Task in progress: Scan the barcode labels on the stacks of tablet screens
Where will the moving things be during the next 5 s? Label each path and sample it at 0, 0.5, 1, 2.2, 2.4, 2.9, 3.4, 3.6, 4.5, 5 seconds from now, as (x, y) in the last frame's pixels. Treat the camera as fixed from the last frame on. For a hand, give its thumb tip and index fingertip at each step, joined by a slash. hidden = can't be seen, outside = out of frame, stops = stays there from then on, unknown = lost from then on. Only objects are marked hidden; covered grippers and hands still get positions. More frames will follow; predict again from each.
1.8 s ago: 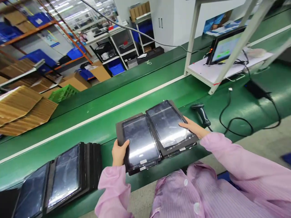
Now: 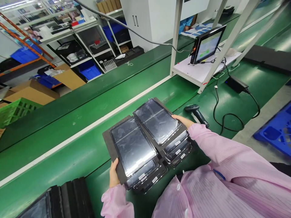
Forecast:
black handheld barcode scanner: (196, 113) (195, 108) (200, 123) (166, 180) (166, 182) (165, 198) (167, 204) (168, 204) (205, 165) (205, 158)
left hand: (119, 158)/(119, 154) (119, 157)/(121, 154) (118, 158)/(122, 155) (120, 157)/(124, 154) (120, 157)/(124, 154) (121, 157)/(125, 154) (122, 156)/(126, 153) (122, 156)/(126, 154) (120, 154)/(124, 152) (120, 154)/(123, 152)
right hand: (170, 115)/(167, 119) (186, 111)/(192, 103) (194, 122)/(189, 121) (149, 188)/(154, 178) (149, 190)/(153, 181) (146, 210)/(152, 196) outside/(155, 201) outside/(155, 200) (197, 173)/(196, 162) (197, 165)/(196, 154)

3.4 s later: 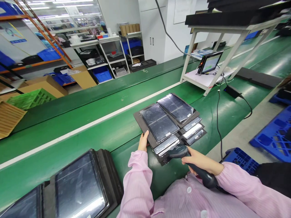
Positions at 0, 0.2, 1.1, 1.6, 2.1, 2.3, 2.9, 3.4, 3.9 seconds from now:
stack of tablet screens on black foam sheets: (169, 125) (168, 125) (165, 126) (164, 125) (164, 126) (163, 126) (163, 126) (164, 125) (168, 124)
black handheld barcode scanner: (189, 161) (190, 160) (218, 134) (218, 129) (217, 124) (218, 129) (222, 143) (221, 141) (202, 160)
right hand: (182, 161)/(181, 154) (183, 160)/(182, 153) (213, 133)/(211, 130) (212, 128)/(210, 125) (211, 124)/(210, 121) (213, 129)/(210, 125) (218, 142)/(211, 135) (217, 141)/(208, 132) (198, 160)/(190, 147)

